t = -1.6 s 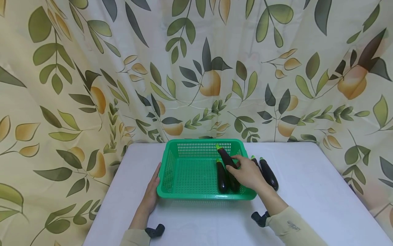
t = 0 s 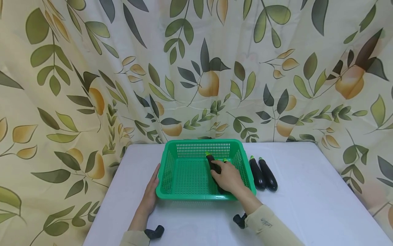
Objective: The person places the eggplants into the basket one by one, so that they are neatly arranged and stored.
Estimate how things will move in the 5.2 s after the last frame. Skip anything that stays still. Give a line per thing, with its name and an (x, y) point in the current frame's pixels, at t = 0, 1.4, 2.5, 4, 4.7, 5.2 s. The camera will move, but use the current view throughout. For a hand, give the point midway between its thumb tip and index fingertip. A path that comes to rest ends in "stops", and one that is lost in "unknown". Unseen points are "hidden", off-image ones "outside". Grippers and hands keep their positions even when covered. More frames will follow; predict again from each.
dark purple eggplant: (215, 167) (207, 174) (205, 176) stops
right hand: (218, 165) (212, 172) (211, 172) (237, 159) (256, 158) (269, 163)

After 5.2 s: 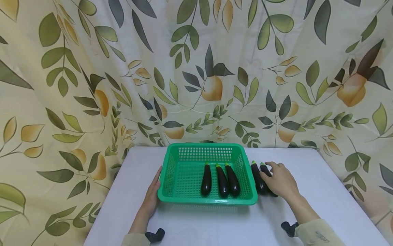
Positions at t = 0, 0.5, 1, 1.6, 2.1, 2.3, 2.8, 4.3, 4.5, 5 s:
dark purple eggplant: (268, 178) (268, 178) (269, 179) (269, 179) (269, 179) (270, 179) (271, 177) (270, 166) (268, 164) (263, 163)
right hand: (270, 168) (277, 173) (277, 175) (277, 178) (278, 178) (279, 178) (280, 175) (277, 164) (275, 163) (271, 162)

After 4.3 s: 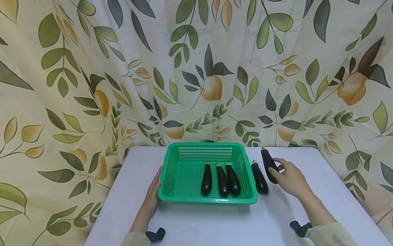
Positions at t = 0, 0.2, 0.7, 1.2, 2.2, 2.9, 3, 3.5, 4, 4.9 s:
dark purple eggplant: (270, 165) (268, 163) (263, 162) (252, 164) (229, 169) (221, 173) (220, 174) (217, 176) (215, 178) (213, 178)
right hand: (278, 164) (275, 162) (271, 162) (260, 163) (237, 166) (228, 170) (226, 170) (223, 172) (222, 173) (219, 175)

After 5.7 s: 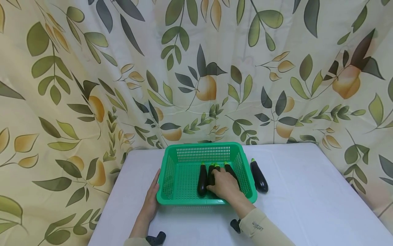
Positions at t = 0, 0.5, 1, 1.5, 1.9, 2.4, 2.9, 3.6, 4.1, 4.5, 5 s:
dark purple eggplant: (259, 176) (259, 176) (259, 176) (259, 176) (259, 176) (259, 176) (257, 176) (257, 176) (259, 175) (261, 171) (262, 168)
right hand: (216, 180) (217, 176) (231, 165) (253, 159) (266, 163) (267, 168) (264, 170) (264, 171) (266, 170) (268, 167) (269, 163)

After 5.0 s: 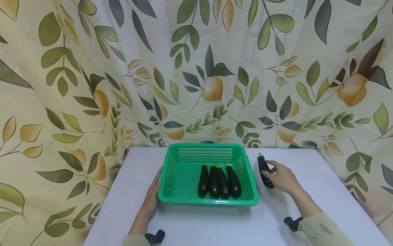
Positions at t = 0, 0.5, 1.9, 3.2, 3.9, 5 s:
dark purple eggplant: (265, 171) (266, 168) (257, 163) (243, 163) (234, 163) (219, 168)
right hand: (271, 166) (271, 164) (262, 158) (247, 158) (238, 159) (223, 164)

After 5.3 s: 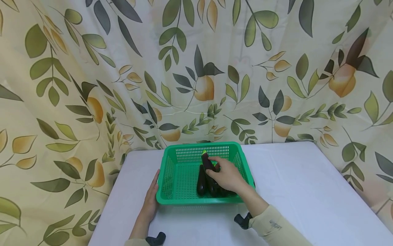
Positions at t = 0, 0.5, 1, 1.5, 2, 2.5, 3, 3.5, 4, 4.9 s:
dark purple eggplant: (209, 169) (203, 171) (200, 172) (196, 174) (194, 176) (193, 176) (191, 177) stops
right hand: (214, 164) (208, 165) (205, 167) (202, 168) (200, 169) (197, 170) (195, 171) (194, 172) (194, 174) (194, 178)

